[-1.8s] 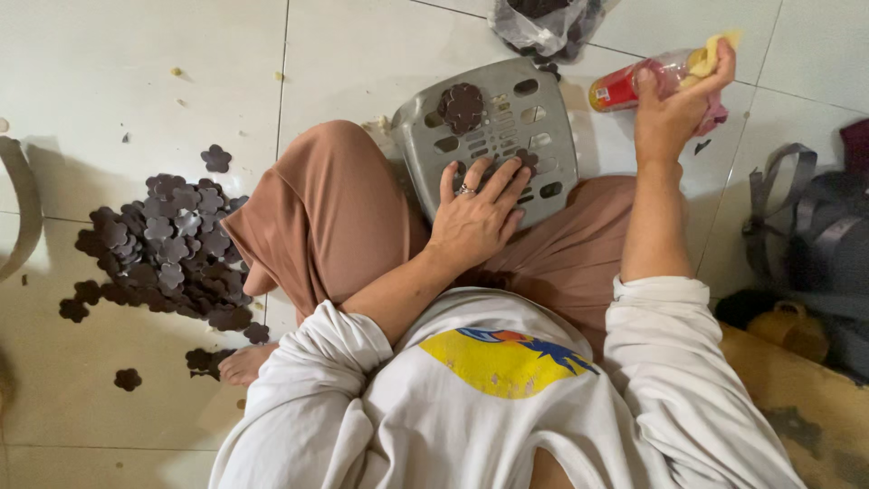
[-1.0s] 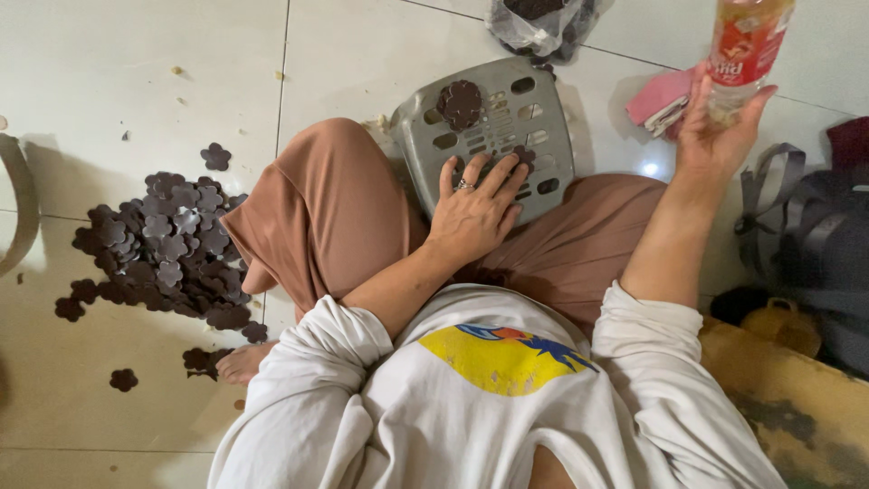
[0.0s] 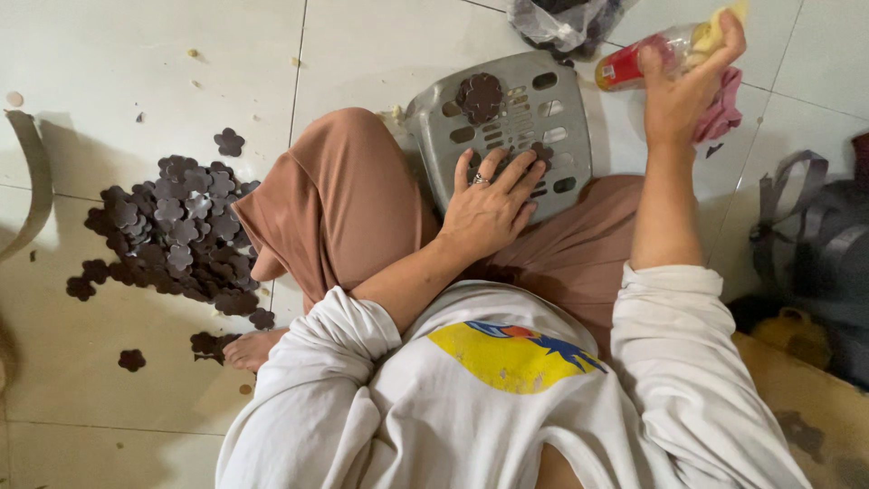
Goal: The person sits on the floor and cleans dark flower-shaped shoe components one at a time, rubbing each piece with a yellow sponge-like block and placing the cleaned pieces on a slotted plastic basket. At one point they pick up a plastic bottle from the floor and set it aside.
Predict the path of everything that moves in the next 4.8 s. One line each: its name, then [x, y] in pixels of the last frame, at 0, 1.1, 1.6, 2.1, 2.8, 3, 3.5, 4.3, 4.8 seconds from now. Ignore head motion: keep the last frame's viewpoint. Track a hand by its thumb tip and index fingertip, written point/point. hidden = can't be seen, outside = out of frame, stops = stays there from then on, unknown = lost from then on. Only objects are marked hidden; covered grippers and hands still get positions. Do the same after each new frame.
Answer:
yellow sponge block: [711, 37] [553, 149] [547, 136] [583, 153] [548, 160] [554, 152] [616, 156] [555, 159] [569, 166]
dark brown flower-shaped piece: [539, 155] hidden [542, 160] [548, 159] [541, 164] [544, 161] [553, 155] [546, 171] [547, 170]
left hand: [529, 208]/[538, 166] [533, 201]/[534, 170] [533, 203]/[537, 170] [533, 203]/[535, 172] [531, 201]/[534, 171] [538, 197]/[532, 178] [547, 162]/[541, 160] [535, 154]/[535, 151] [534, 159]/[535, 154]
right hand: [640, 34]/outside [556, 165]/[561, 145] [558, 140]/[561, 136] [585, 155]/[591, 151] [555, 165]/[550, 155] [567, 162]/[565, 151] [618, 157]/[623, 140] [567, 169]/[566, 160] [568, 166]/[575, 162]

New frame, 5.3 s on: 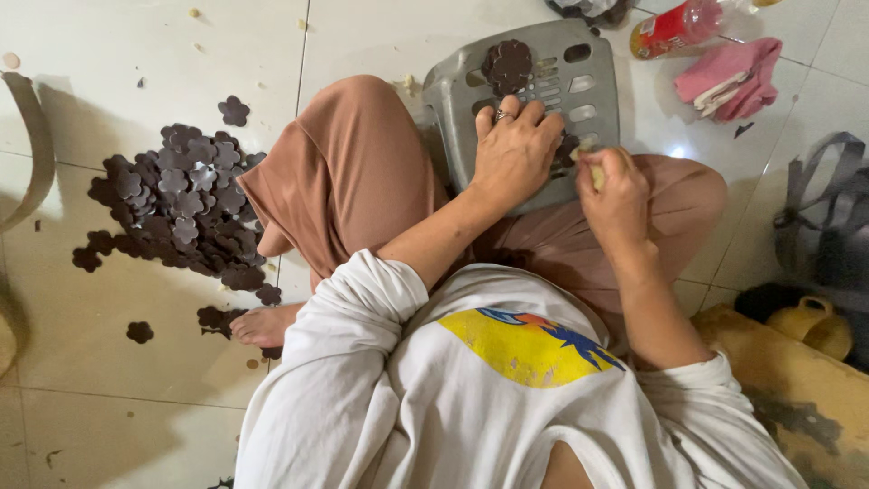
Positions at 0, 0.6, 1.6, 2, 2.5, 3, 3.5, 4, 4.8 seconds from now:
yellow sponge block: [588, 163] [569, 149] [559, 154] [609, 143] [576, 131] [608, 118] [616, 115] [566, 114] [593, 98]
dark brown flower-shaped piece: [566, 149] [570, 143] [566, 141] [559, 130] [562, 133] [565, 137] [571, 118] [564, 129] [573, 127]
left hand: [551, 140]/[552, 133] [548, 143]/[555, 129] [547, 127]/[546, 122] [556, 96]/[551, 93] [577, 121]/[584, 118] [580, 154]/[573, 119] [548, 136]/[554, 135] [549, 178]/[557, 144] [550, 184]/[560, 152]
right hand: [582, 162]/[591, 160] [563, 163]/[561, 157] [558, 166]/[560, 159] [612, 143]/[616, 130] [573, 150]/[572, 127] [612, 117]/[617, 109] [623, 117]/[622, 102] [580, 108]/[576, 102] [601, 98]/[592, 85]

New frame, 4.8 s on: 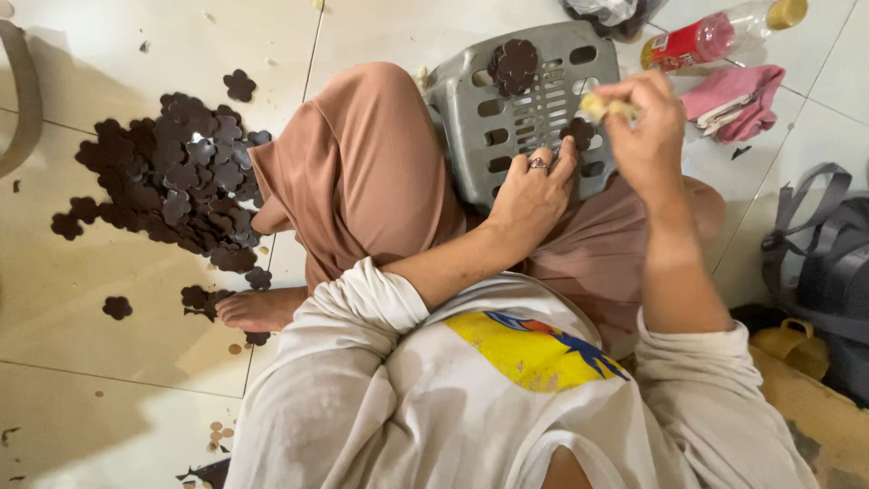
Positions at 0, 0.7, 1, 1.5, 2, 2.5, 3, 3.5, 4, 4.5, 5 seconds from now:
yellow sponge block: [602, 106] [591, 116] [620, 112] [612, 122] [594, 137] [576, 134] [586, 126] [586, 124] [578, 118] [574, 117] [583, 109]
right hand: [609, 107]/[601, 93] [601, 118]/[589, 107] [626, 119]/[620, 103] [612, 122]/[610, 114] [598, 137]/[592, 130] [593, 136]/[584, 128] [595, 122]/[584, 117] [590, 119]/[582, 114] [589, 109]/[581, 111] [580, 104]/[578, 111] [583, 103]/[573, 99]

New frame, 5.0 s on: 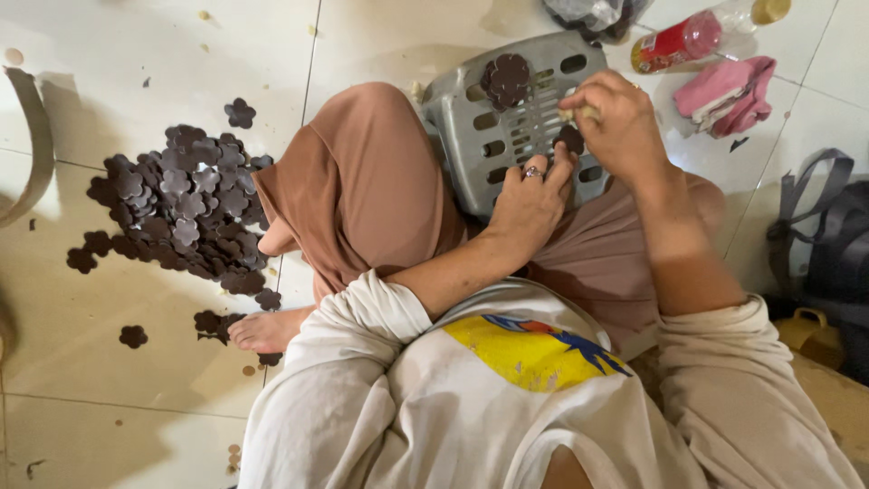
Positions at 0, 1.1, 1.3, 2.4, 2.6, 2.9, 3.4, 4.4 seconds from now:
yellow sponge block: [577, 114] [579, 142] [603, 126] [642, 140] [641, 139] [640, 141] [649, 138] [556, 135]
dark brown flower-shaped piece: [569, 140] [566, 147] [571, 141] [564, 133] [564, 131] [564, 128] [583, 153] [554, 148]
left hand: [550, 193]/[568, 153] [545, 201]/[564, 164] [560, 203]/[566, 164] [557, 158]/[559, 124] [556, 150]/[558, 121] [552, 145]/[555, 141] [563, 137]/[563, 146] [540, 187]/[548, 160]
right hand: [576, 108]/[567, 105] [589, 140]/[578, 132] [608, 124]/[605, 115] [644, 143]/[655, 126] [644, 144]/[655, 126] [644, 145]/[656, 125] [655, 143]/[666, 122] [567, 140]/[561, 125]

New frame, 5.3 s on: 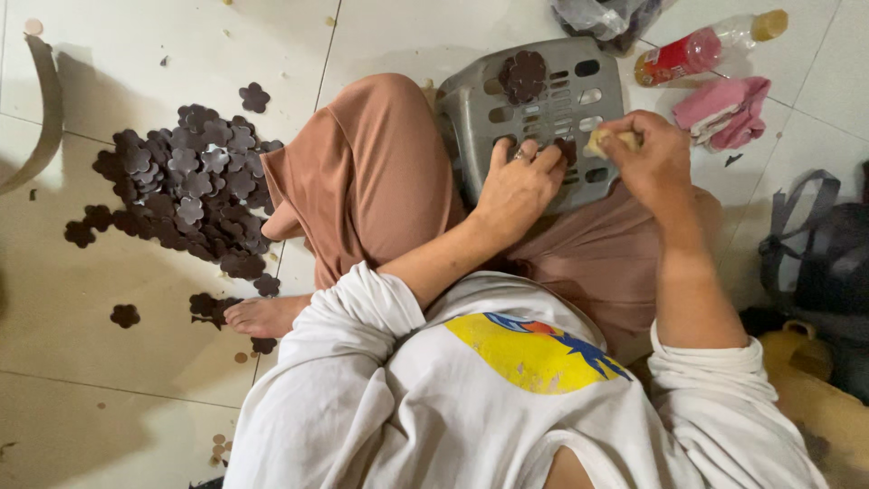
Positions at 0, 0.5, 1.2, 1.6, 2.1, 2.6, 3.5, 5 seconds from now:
yellow sponge block: [607, 140] [584, 185] [610, 166] [616, 159] [602, 167] [591, 172] [591, 173] [589, 153]
dark brown flower-shaped piece: [563, 152] [561, 156] [556, 114] [225, 133] hidden hidden hidden hidden
dark brown flower-shaped piece: [524, 75] [524, 75] [524, 75] [524, 75] [524, 75] [527, 74] [567, 136] [564, 157]
left hand: [546, 181]/[556, 164] [549, 168]/[551, 166] [546, 123]/[545, 113] [221, 126]/[216, 118] [509, 67]/[509, 17] [512, 83]/[521, 57] [569, 148]/[570, 132] [551, 160]/[545, 156]
right hand: [603, 140]/[607, 130] [574, 183]/[575, 173] [609, 166]/[612, 156] [617, 160]/[623, 151] [603, 167]/[608, 155] [590, 173]/[595, 159] [590, 174]/[595, 159] [589, 155]/[587, 145]

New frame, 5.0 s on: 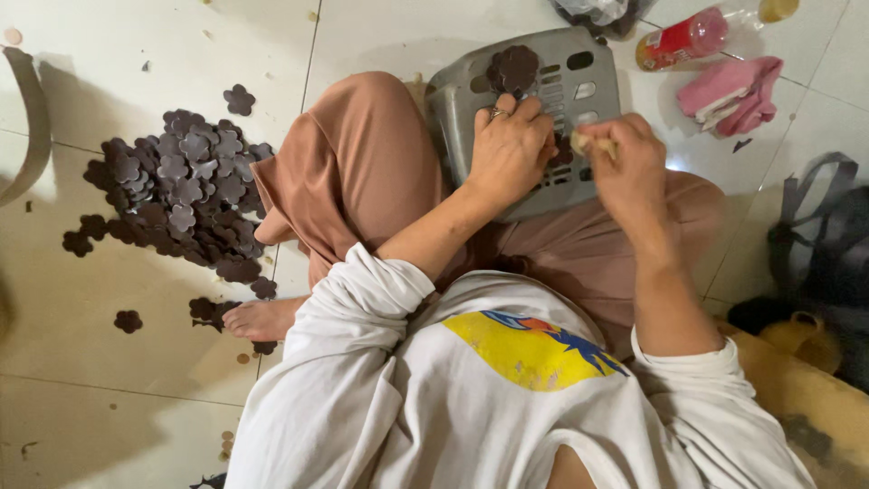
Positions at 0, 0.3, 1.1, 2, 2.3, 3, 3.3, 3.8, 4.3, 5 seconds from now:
yellow sponge block: [588, 143] [581, 139] [577, 135] [591, 123] [577, 144] [582, 117] [585, 147] [581, 148] [576, 146] [621, 145]
dark brown flower-shaped piece: [559, 151] [559, 149] [557, 148] [568, 135] [568, 135] [567, 110] [569, 112] [568, 113] [568, 114] [565, 122]
left hand: [548, 151]/[542, 147] [548, 151]/[542, 146] [546, 148]/[541, 138] [564, 155]/[553, 134] [561, 151]/[552, 137] [545, 139]/[565, 118] [545, 140]/[565, 116] [547, 139]/[565, 113] [552, 139]/[565, 116] [562, 139]/[571, 107]
right hand: [588, 144]/[586, 134] [588, 141]/[578, 133] [574, 130]/[584, 126] [589, 127]/[596, 113] [580, 150]/[585, 141] [586, 122]/[587, 110] [586, 145]/[584, 138] [573, 147]/[583, 141] [573, 146]/[581, 142] [625, 139]/[632, 136]

